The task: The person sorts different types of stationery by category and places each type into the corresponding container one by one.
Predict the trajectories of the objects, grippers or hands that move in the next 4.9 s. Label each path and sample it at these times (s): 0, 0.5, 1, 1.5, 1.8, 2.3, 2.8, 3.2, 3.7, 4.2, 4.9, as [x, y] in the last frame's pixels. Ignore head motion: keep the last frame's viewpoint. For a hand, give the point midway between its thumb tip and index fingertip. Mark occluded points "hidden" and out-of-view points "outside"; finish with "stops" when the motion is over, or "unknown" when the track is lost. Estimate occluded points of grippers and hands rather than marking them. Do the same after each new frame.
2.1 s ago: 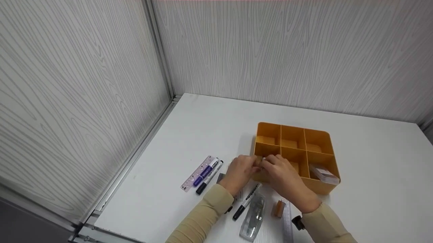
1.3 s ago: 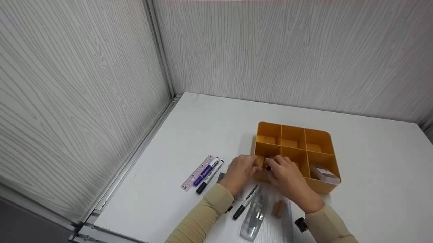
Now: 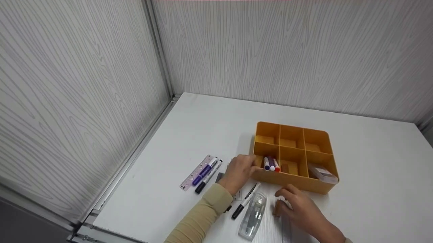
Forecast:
brown eraser: hidden [276, 208] [279, 197] [287, 175] [293, 172] hidden hidden hidden hidden [294, 169] [294, 169]
clear plastic ruler: [286, 231] [286, 231] [286, 231] [286, 231] [286, 231] [286, 231] [286, 231] [286, 231] [286, 231] [286, 231] [285, 221]

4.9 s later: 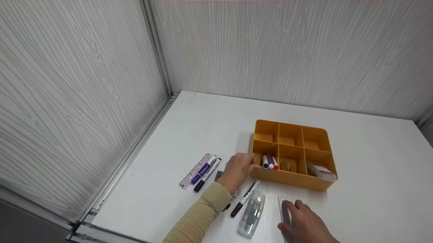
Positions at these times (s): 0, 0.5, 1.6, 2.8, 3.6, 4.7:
clear plastic ruler: [283, 219] [288, 213] [298, 201] [327, 157] [323, 147] [319, 146]
right hand: [276, 213] [282, 211] [294, 201] [325, 155] [327, 149] [319, 147]

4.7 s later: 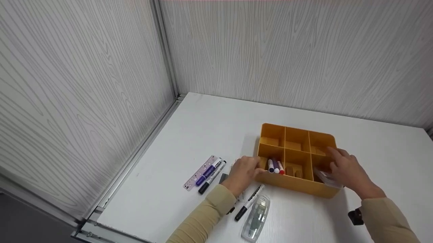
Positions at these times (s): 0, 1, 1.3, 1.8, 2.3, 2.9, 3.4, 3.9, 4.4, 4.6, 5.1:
clear plastic compass case: [256, 219] [256, 219] [256, 219] [256, 219] [256, 219] [262, 212] [261, 212] [265, 214] [276, 211] [281, 205] [301, 192]
left hand: [260, 167] [260, 167] [260, 167] [260, 167] [253, 168] [259, 212] [260, 218] [265, 222] [272, 217] [278, 212] [296, 194]
right hand: [325, 153] [337, 181] stops

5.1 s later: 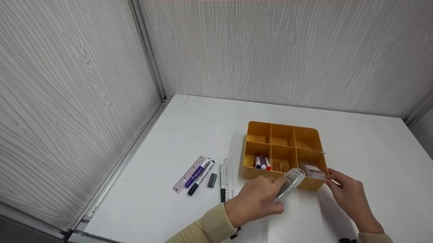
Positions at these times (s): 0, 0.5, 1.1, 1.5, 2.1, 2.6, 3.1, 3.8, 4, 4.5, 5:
clear plastic compass case: [287, 186] [302, 171] [312, 167] [313, 168] [315, 169] stops
black-capped whiteboard marker: [236, 199] [236, 199] [236, 199] [236, 199] [236, 199] [236, 199] [236, 199] [236, 199] [236, 199] [245, 202] [247, 204]
left hand: [282, 188] [299, 175] [309, 170] [315, 172] [310, 166] [299, 159] [275, 157] [245, 180] [243, 189] [238, 203] [238, 204]

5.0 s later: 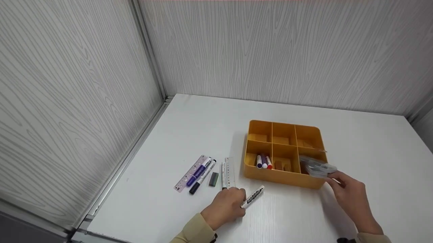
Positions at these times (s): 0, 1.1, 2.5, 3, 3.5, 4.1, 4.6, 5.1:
black-capped whiteboard marker: [247, 202] [251, 158] [256, 158] [255, 157] [253, 156] [254, 160] stops
left hand: [239, 203] [248, 157] [253, 155] [257, 159] [258, 162] [255, 159] [236, 170] [234, 191]

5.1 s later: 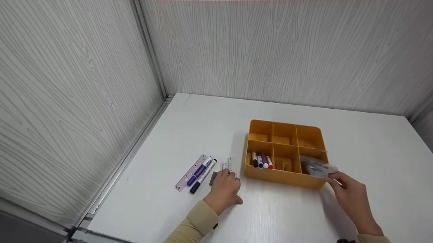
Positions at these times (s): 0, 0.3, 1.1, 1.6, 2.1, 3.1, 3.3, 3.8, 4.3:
clear ruler with black markings: [231, 168] [233, 168] [236, 168] [237, 167] [233, 161] [241, 141] [249, 137] [279, 138] [296, 139]
left hand: [234, 191] [237, 185] [232, 180] [234, 180] [232, 174] [232, 149] [239, 145] [266, 143] [282, 140]

